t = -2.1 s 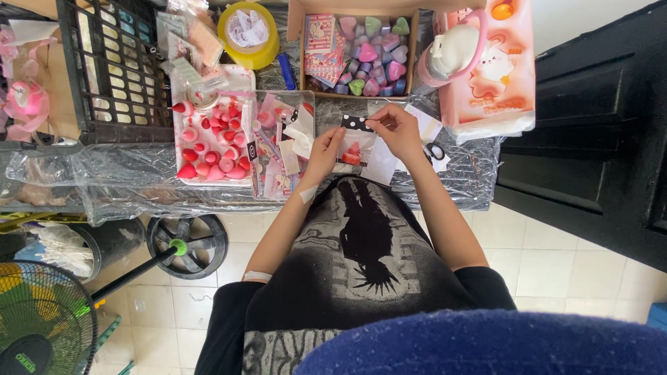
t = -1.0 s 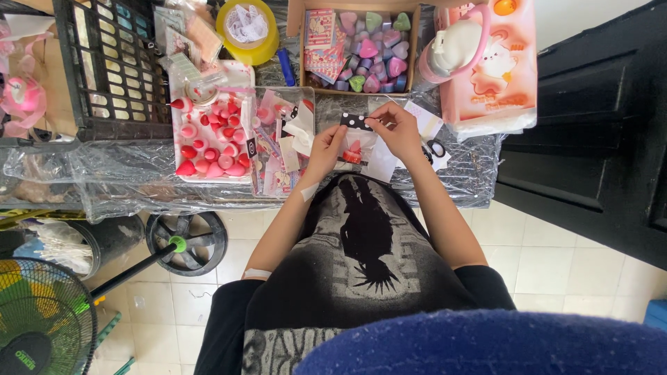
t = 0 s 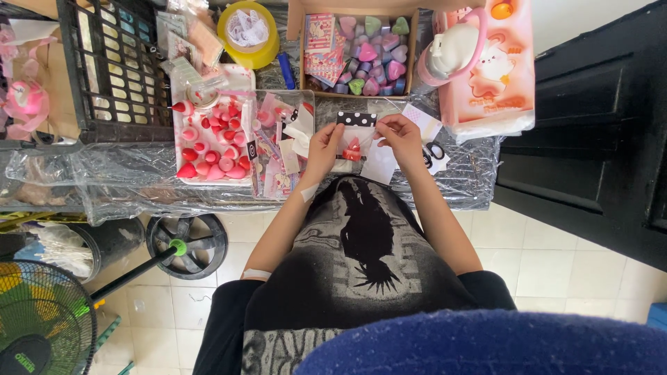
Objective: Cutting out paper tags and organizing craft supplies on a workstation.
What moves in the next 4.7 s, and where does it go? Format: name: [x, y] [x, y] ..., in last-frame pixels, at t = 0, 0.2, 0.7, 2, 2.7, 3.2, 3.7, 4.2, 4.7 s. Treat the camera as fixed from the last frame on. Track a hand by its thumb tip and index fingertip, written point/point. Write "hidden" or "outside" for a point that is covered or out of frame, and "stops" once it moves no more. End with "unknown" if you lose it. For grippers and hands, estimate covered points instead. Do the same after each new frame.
right hand: [379, 125]/[380, 121] [379, 126]/[379, 122] [376, 125]/[379, 123] [376, 126]/[381, 123] [376, 125]/[379, 122] [374, 126]/[378, 123] [373, 127]/[378, 125] [373, 132]/[374, 125] [371, 133]/[372, 133]

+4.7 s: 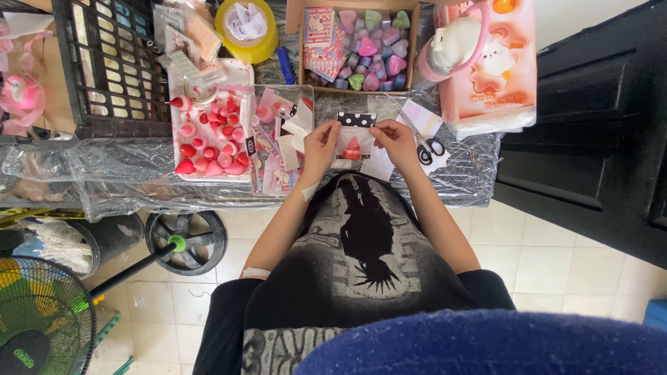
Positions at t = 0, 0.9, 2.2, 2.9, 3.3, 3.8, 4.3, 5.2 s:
black polka-dot paper tag: [356, 120] [357, 138] [396, 126] stops
clear bag with red strawberry-shaped piece: [353, 145] [357, 159] [365, 162] stops
white and pale pink card with dark edge: [354, 140] [357, 154] [365, 158] stops
left hand: [338, 126]/[340, 124] [344, 140]/[342, 136] [356, 143]/[354, 141] [358, 145]/[354, 142] [360, 147]/[358, 139] [359, 147]/[358, 145] [353, 149]/[356, 143] [360, 145]/[359, 143]
right hand: [372, 130]/[373, 131] [370, 147]/[372, 146] [378, 145]/[381, 138] [379, 145]/[381, 140] [381, 146]/[383, 141] [382, 147]/[385, 145] [387, 148]/[385, 146] [380, 147]/[386, 142]

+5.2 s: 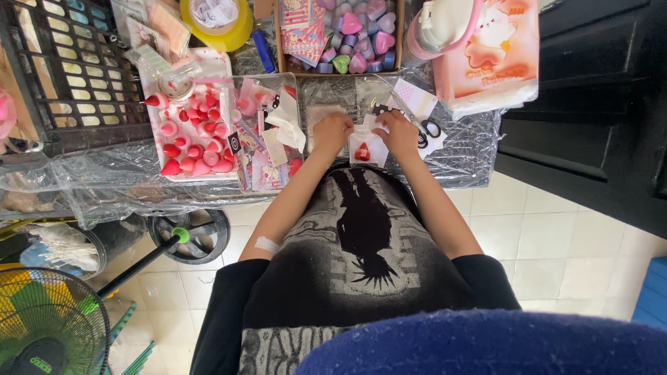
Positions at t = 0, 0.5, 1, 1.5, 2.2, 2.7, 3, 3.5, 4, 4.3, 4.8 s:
clear bag with red strawberry-shaped piece: [363, 148] [365, 147] [364, 148] [366, 146] [371, 137] [368, 135] [366, 134] [365, 137] stops
white and pale pink card with dark edge: [363, 145] [365, 144] [364, 144] [366, 143] [371, 135] [367, 130] [365, 129] [364, 133] stops
left hand: [352, 131]/[351, 128] [353, 130]/[351, 126] [348, 126]/[348, 127] [347, 128]/[347, 129] [356, 123]/[355, 117] [353, 112]/[357, 110] [353, 112]/[358, 107] [355, 113]/[356, 108] [353, 116]/[355, 115] stops
right hand: [373, 132]/[379, 126] [373, 129]/[378, 126] [373, 131]/[374, 125] [372, 127]/[378, 122] [378, 118]/[384, 115] [383, 112]/[382, 108] [383, 111]/[381, 106] [381, 113]/[380, 107] stops

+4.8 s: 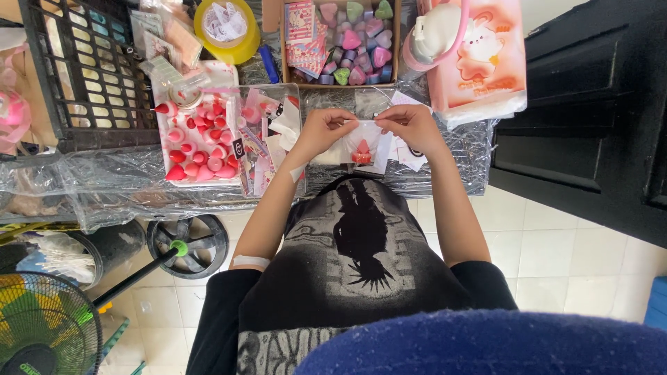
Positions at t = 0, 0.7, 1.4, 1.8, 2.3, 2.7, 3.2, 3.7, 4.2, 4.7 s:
black polka-dot paper tag: hidden [387, 122] [380, 110] [362, 118] [360, 117] [363, 114] [357, 97] [353, 90] [350, 91] [341, 88]
clear bag with red strawberry-shaped piece: [363, 147] [359, 148] [359, 146] [361, 145] [362, 141] [362, 140] [357, 124] [355, 117] [352, 117] [347, 115]
white and pale pink card with dark edge: [362, 143] [359, 143] [359, 141] [360, 141] [361, 138] [361, 135] [356, 117] [354, 109] [351, 109] [346, 107]
left hand: [355, 124]/[356, 122] [349, 125]/[351, 122] [350, 123]/[350, 119] [348, 124]/[353, 115] [345, 115]/[352, 114] [349, 115]/[353, 111] [340, 101]/[343, 95] [334, 94]/[336, 86] [330, 94]/[333, 87] [322, 93]/[324, 85]
right hand: [380, 124]/[377, 119] [391, 130]/[392, 117] [393, 109]/[393, 102] [371, 118]/[376, 113] [370, 114]/[375, 110] [371, 112]/[375, 108] [371, 115]/[375, 97] [372, 123]/[372, 110] [364, 133]/[367, 107] [369, 128]/[367, 122]

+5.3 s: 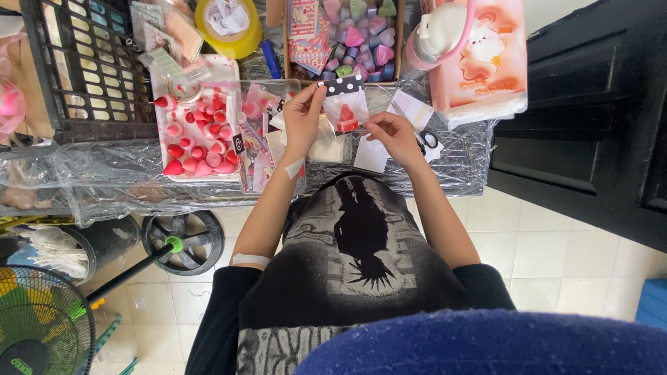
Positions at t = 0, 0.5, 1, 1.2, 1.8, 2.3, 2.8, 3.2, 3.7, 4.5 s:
black polka-dot paper tag: [343, 85] [347, 90] [362, 106] [365, 112] [360, 143] [354, 137] [354, 137] [354, 137] [354, 137] hidden
clear bag with red strawberry-shaped piece: [347, 114] [349, 117] [361, 126] [364, 131] [371, 155] [373, 148] stops
white and pale pink card with dark edge: [346, 105] [346, 105] [356, 110] [357, 109] [334, 116] [324, 115] [319, 110] [314, 111] [324, 114] [343, 126]
black-handled scissors: [426, 140] [426, 140] [426, 140] [426, 140] [426, 140] [426, 140] [399, 134] [400, 132] [390, 126] [346, 120]
left hand: [323, 90]/[324, 81] [328, 92]/[329, 83] [345, 107]/[346, 96] [347, 112]/[347, 101] [317, 109]/[315, 108] [307, 113]/[301, 108] [315, 131]/[297, 138] [304, 133]/[295, 142] [315, 144]/[307, 150] [327, 156]/[321, 158]
right hand: [369, 125]/[365, 123] [370, 129]/[369, 127] [377, 116]/[371, 114] [373, 119]/[372, 120] [369, 141]/[376, 140] [377, 131]/[382, 122] [416, 151]/[414, 133] [416, 149]/[417, 128] [393, 137]/[400, 118] [373, 130]/[378, 126]

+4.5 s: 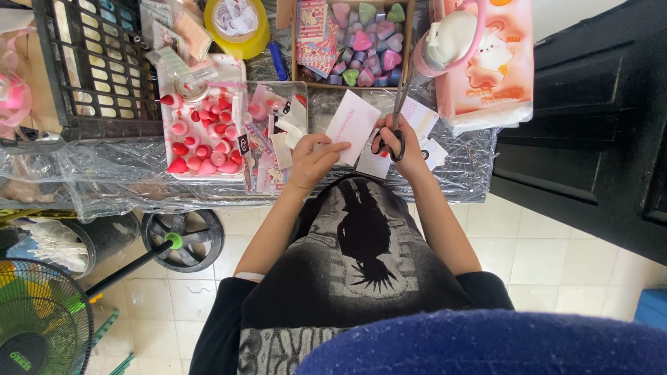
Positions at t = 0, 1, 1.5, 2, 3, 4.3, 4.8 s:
white and pale pink card with dark edge: [352, 126] [350, 116] [360, 123] [363, 146] [358, 118] [364, 145] [362, 144]
black-handled scissors: [396, 117] [405, 112] [410, 118] [407, 125] [396, 123] [399, 127] [401, 129]
left hand: [336, 155]/[330, 157] [336, 128]/[332, 119] [344, 130]/[343, 121] [348, 146]/[346, 140] [360, 144]/[361, 140] [337, 145]/[340, 135] [338, 143]/[339, 135]
right hand: [381, 130]/[386, 127] [393, 118]/[394, 122] [387, 132]/[395, 127] [383, 143]/[395, 133] [377, 135]/[383, 126] [382, 135]/[389, 131] [385, 136]/[391, 128]

